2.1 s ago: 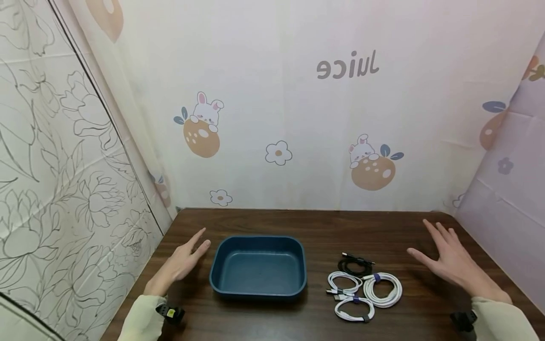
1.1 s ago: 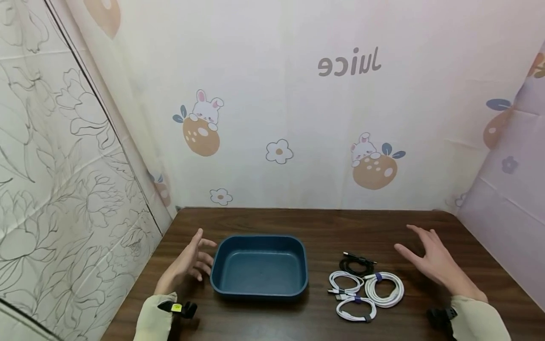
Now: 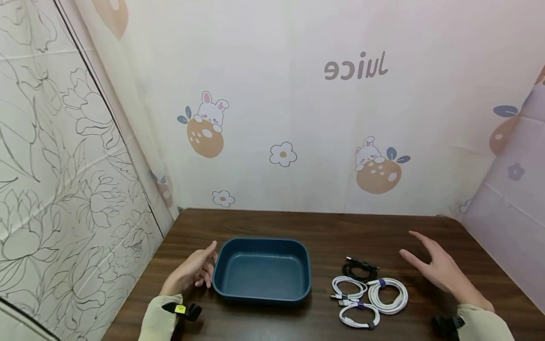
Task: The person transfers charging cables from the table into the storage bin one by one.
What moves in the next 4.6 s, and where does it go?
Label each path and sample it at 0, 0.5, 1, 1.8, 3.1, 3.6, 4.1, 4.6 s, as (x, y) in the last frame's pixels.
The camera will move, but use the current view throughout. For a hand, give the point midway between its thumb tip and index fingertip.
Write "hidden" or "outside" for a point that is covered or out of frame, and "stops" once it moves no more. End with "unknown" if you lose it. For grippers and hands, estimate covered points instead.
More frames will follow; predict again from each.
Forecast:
large coiled white cable with blue strap: (387, 296) (387, 296) (387, 296) (387, 296) (389, 297) (392, 293) (389, 286) (374, 276)
right hand: (418, 242) (415, 244) (410, 249) (398, 269) (400, 284) (404, 282) (402, 274) (385, 264)

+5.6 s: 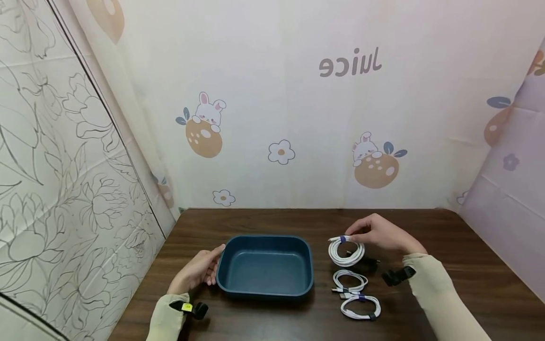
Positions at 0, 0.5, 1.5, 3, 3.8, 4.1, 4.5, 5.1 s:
large coiled white cable with blue strap: (346, 250) (331, 243) (297, 239) (263, 252) (254, 263) (252, 267) (249, 270) (246, 276)
right hand: (358, 240) (344, 232) (308, 229) (273, 239) (262, 249) (259, 253) (257, 257) (254, 262)

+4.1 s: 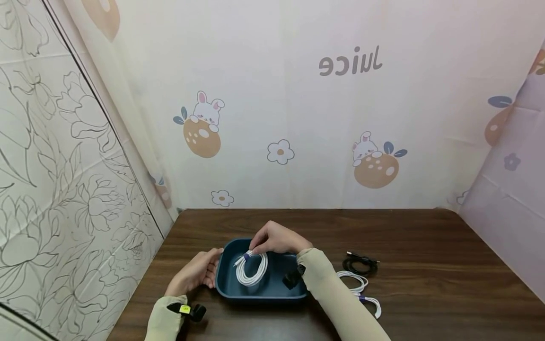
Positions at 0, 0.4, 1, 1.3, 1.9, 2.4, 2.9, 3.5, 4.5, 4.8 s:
large coiled white cable with blue strap: (251, 268) (248, 272) (246, 277) stops
right hand: (259, 254) (256, 258) (253, 264) (253, 267) (253, 270) (253, 271) (252, 268) (262, 256) (325, 234) (346, 228)

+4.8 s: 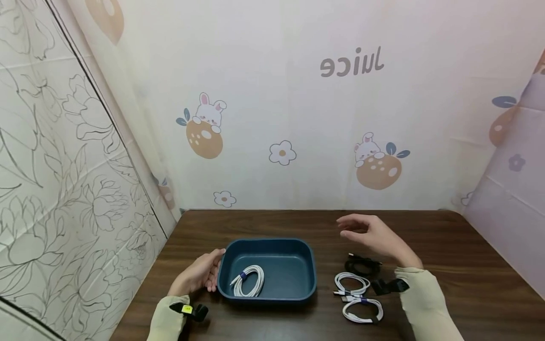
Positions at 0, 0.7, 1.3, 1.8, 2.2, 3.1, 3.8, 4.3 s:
right hand: (348, 229) (379, 228) (397, 232) (401, 237) (396, 240) (384, 249) (379, 259) (377, 262)

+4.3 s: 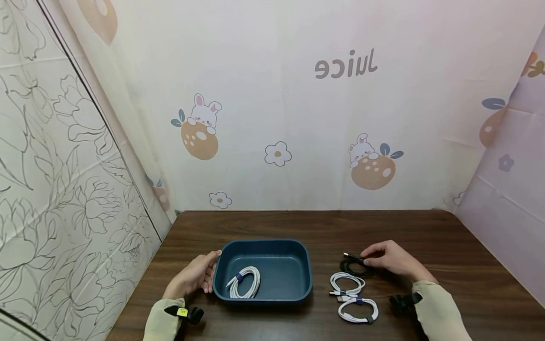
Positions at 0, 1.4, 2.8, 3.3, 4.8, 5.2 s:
coiled black cable: (357, 264) (355, 266) (355, 263) (354, 260) (346, 259) (345, 258)
right hand: (372, 262) (371, 263) (372, 257) (371, 256) (363, 253) (362, 253)

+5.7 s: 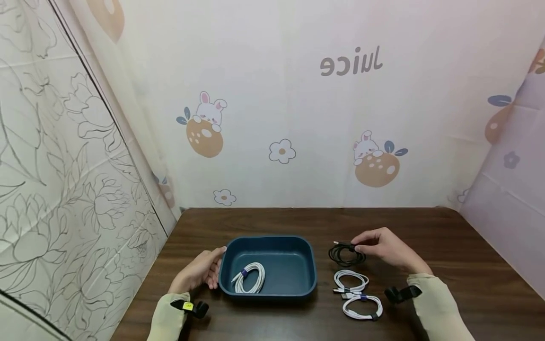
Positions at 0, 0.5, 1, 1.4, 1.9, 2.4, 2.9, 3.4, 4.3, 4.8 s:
coiled black cable: (347, 254) (343, 250) (333, 248) (322, 247) (312, 244) (300, 244) (288, 245) (272, 247) (254, 263) (249, 271)
right hand: (364, 248) (360, 243) (349, 242) (337, 241) (327, 235) (314, 235) (302, 235) (286, 236) (267, 251) (260, 257)

